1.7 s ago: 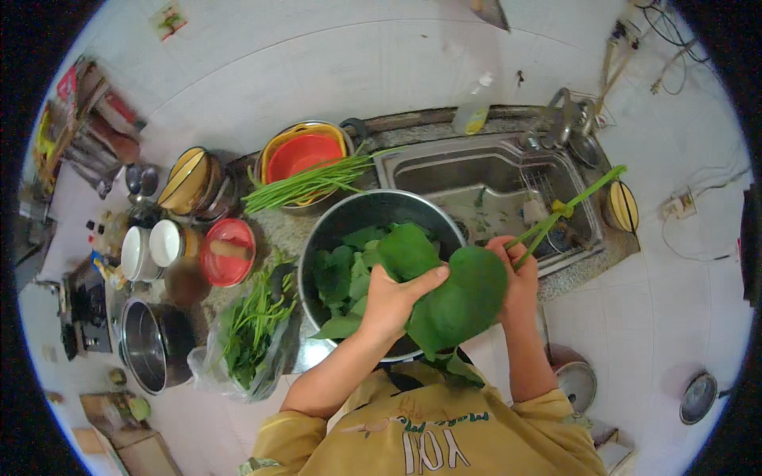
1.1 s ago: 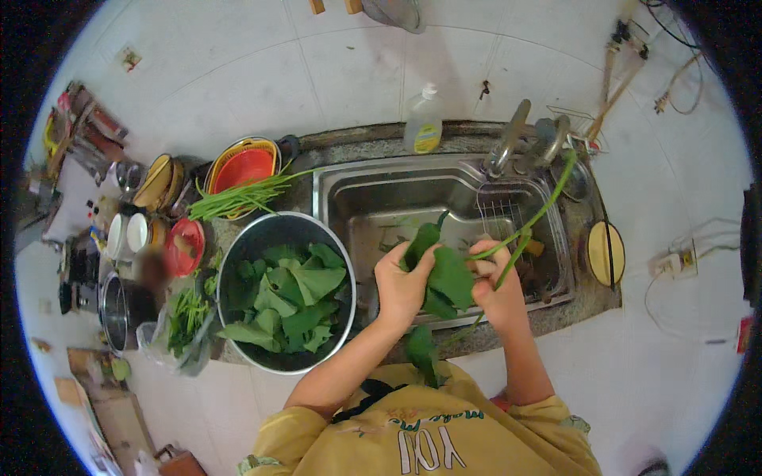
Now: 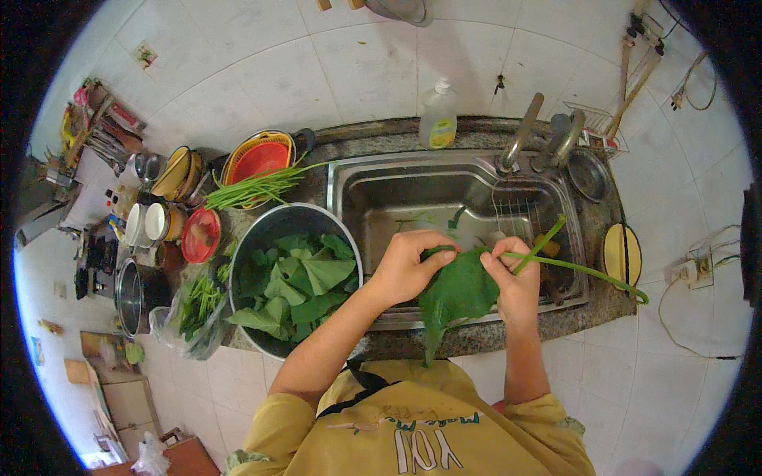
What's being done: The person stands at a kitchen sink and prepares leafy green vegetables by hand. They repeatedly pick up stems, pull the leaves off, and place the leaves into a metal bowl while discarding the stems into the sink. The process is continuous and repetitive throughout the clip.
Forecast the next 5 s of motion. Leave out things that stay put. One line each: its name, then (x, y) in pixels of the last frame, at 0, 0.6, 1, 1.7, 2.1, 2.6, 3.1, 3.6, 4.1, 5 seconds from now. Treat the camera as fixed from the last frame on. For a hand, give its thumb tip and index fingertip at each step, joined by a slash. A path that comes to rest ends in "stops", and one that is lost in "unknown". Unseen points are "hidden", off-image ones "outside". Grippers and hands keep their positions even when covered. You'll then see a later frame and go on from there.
large green leaf: (458, 289) (452, 294) (448, 298) (451, 299) (448, 301) (451, 301) (450, 298) (453, 283) (443, 272) (426, 235)
long green stalk: (577, 269) (574, 271) (578, 268) (577, 269) (573, 269) (581, 264) (578, 267) (573, 262) (570, 264) (540, 271)
left hand: (452, 258)/(453, 250) (447, 240)/(444, 259) (455, 267)/(459, 266) (450, 269)/(450, 272) (443, 271)/(447, 269) (435, 276)/(446, 268) (444, 270)/(449, 263) (441, 275)/(451, 255) (405, 234)/(413, 209) (436, 265)/(445, 247)
right hand: (483, 256)/(494, 257) (478, 258)/(489, 260) (483, 257)/(494, 258) (479, 259)/(492, 261) (477, 261)/(489, 259) (483, 260)/(498, 257) (479, 261)/(491, 257) (481, 253)/(494, 252) (475, 254)/(487, 253) (487, 245)/(474, 252)

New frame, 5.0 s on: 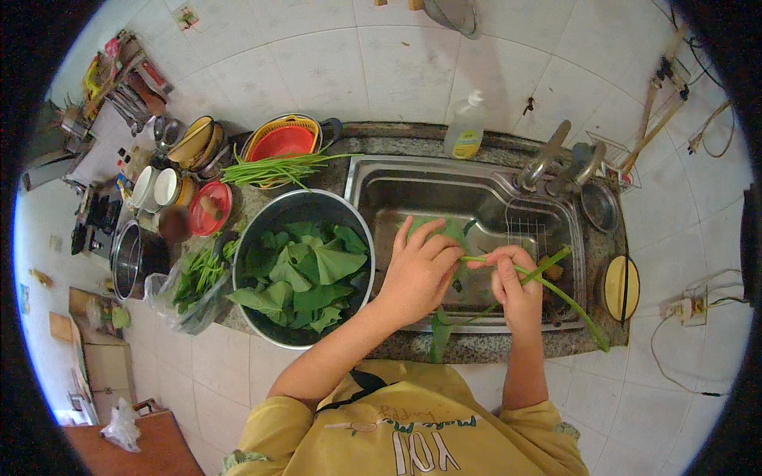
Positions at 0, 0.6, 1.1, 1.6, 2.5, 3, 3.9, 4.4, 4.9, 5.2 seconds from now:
large green leaf: (445, 238) (448, 298) (466, 283) (458, 282) (429, 262) (427, 257) (435, 265) (428, 248) (426, 229) (413, 228)
long green stalk: (550, 286) (554, 285) (573, 263) (570, 259) (563, 269) (563, 267) (564, 269) (567, 280) (549, 287) (540, 286)
green leaf with stalk: (439, 336) (425, 343) (435, 338) (429, 337) (439, 336) (443, 337) (448, 335) (465, 328) (462, 326) (452, 335)
left hand: (450, 268)/(462, 253) (452, 279)/(464, 263) (427, 284)/(432, 232) (411, 273)/(415, 226) (430, 278)/(395, 206) (429, 272)/(400, 205) (369, 236)/(388, 235) (393, 243)/(403, 240) (437, 276)/(440, 257) (437, 276)/(440, 255)
right hand: (504, 255)/(490, 261) (513, 260)/(505, 265) (549, 245)/(543, 248) (549, 243)/(541, 246) (523, 254)/(532, 255) (523, 254)/(534, 254) (521, 264)/(532, 261) (503, 284)/(508, 279) (494, 288)/(499, 285) (487, 288)/(490, 283)

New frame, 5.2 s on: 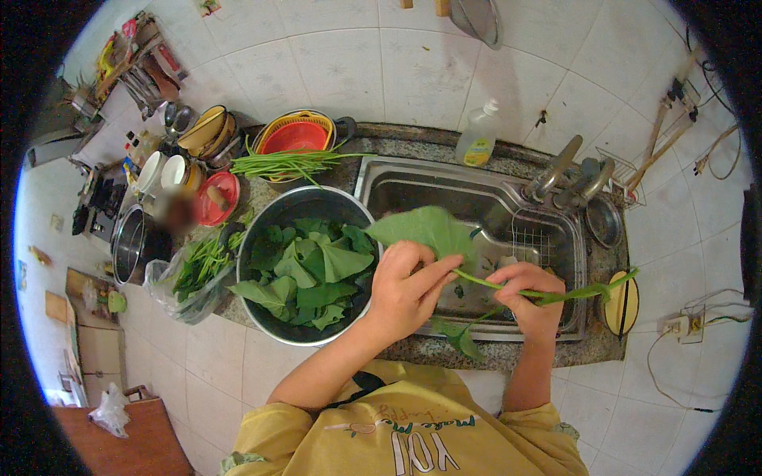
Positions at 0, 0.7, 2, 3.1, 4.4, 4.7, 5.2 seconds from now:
large green leaf: (426, 231) (382, 294) hidden (314, 262) stops
long green stalk: (548, 295) (505, 243) (362, 254) (429, 275) (457, 286) (469, 282) (498, 229)
green leaf with stalk: (460, 339) (398, 343) (405, 338) (474, 361) (501, 347) (491, 352) (443, 339)
left hand: (448, 280)/(453, 259) (358, 256)/(361, 253) (303, 239)/(307, 214) (376, 270)/(384, 263) (408, 279)/(415, 279) (430, 276)/(439, 283) (444, 266)/(457, 252)
right hand: (496, 295)/(500, 290) (477, 249)/(480, 244) (414, 316)/(419, 296) (480, 318)/(488, 302) (505, 313)/(502, 299) (503, 308)/(498, 308) (512, 273)/(499, 285)

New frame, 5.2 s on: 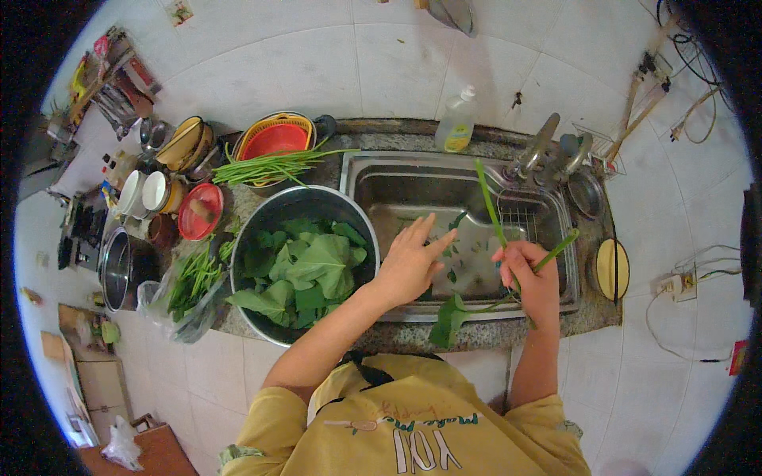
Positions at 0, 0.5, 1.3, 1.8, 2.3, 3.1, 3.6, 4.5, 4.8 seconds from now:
long green stalk: (491, 208) (378, 200) (275, 173) hidden hidden hidden hidden hidden hidden
green leaf with stalk: (450, 320) (463, 329) (426, 330) (350, 372) (323, 389) (425, 325) (489, 308) (387, 392) (398, 380)
left hand: (440, 251)/(452, 235) (354, 186)/(364, 188) (259, 170)/(264, 178) (292, 212)/(303, 204) (284, 257)/(289, 253) (357, 279)/(367, 278) (369, 278)/(378, 265) (363, 253)/(357, 250) (363, 246)/(358, 241)
right hand: (509, 248)/(497, 261) (472, 276)/(467, 281) (473, 297)/(466, 278) (371, 291)/(353, 279) (330, 298)/(325, 285) (410, 286)/(398, 281) (409, 284)/(406, 278) (380, 279)/(381, 248) (390, 275)/(391, 248)

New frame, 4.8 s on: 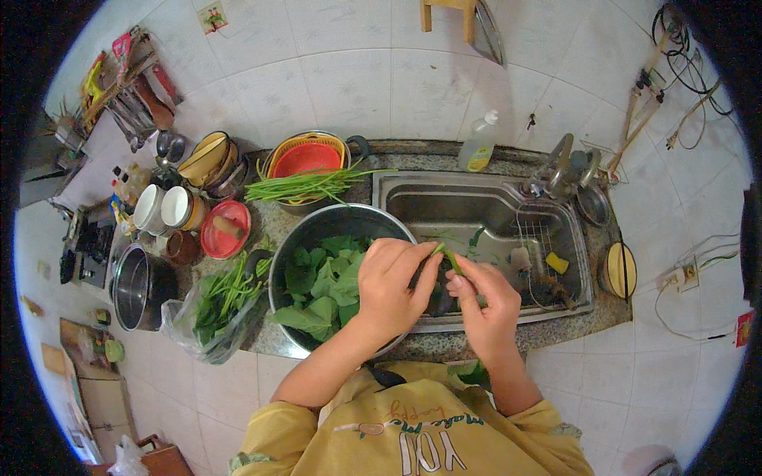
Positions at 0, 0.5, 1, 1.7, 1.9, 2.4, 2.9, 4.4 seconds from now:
green leaf with stalk: (472, 375) (466, 374) (527, 279) (487, 325) (490, 331) (458, 342) (443, 296) (498, 324)
left hand: (433, 256)/(432, 252) (398, 213)/(392, 214) (469, 266)/(484, 244) (469, 282)/(478, 272) (469, 282)/(478, 272) (470, 278)/(472, 278) (358, 234)/(364, 231) (489, 316)/(498, 299)
right hand: (455, 282)/(457, 258) (469, 299)/(468, 285) (490, 294)/(491, 284) (487, 291)/(489, 279) (486, 293)/(488, 280) (509, 274)/(507, 266) (603, 252)/(602, 242) (583, 207)/(579, 191)

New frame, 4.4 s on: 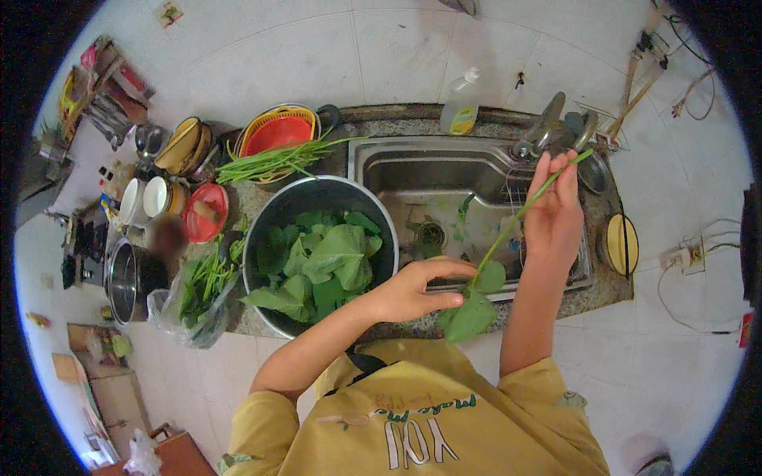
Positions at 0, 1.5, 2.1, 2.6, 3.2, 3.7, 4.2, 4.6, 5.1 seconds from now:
green leaf with stalk: (473, 307) (369, 251) (395, 217) (420, 222) (452, 218) (436, 232) (408, 240) (419, 256) (410, 236)
left hand: (463, 297)/(475, 278) (389, 288)/(361, 250) (381, 279)/(373, 263) (383, 290)/(377, 282) (397, 228)/(394, 201) (417, 230)/(385, 154) (368, 233)/(360, 199) (358, 227)/(355, 215) (342, 212)/(357, 222)
right hand: (574, 174)/(569, 155) (417, 247)/(425, 238) (409, 270)/(424, 281) (432, 314)/(439, 310) (460, 306)/(478, 308) (500, 287)/(521, 271) (499, 280)/(515, 258) (499, 240)/(505, 224) (493, 220)/(483, 214)

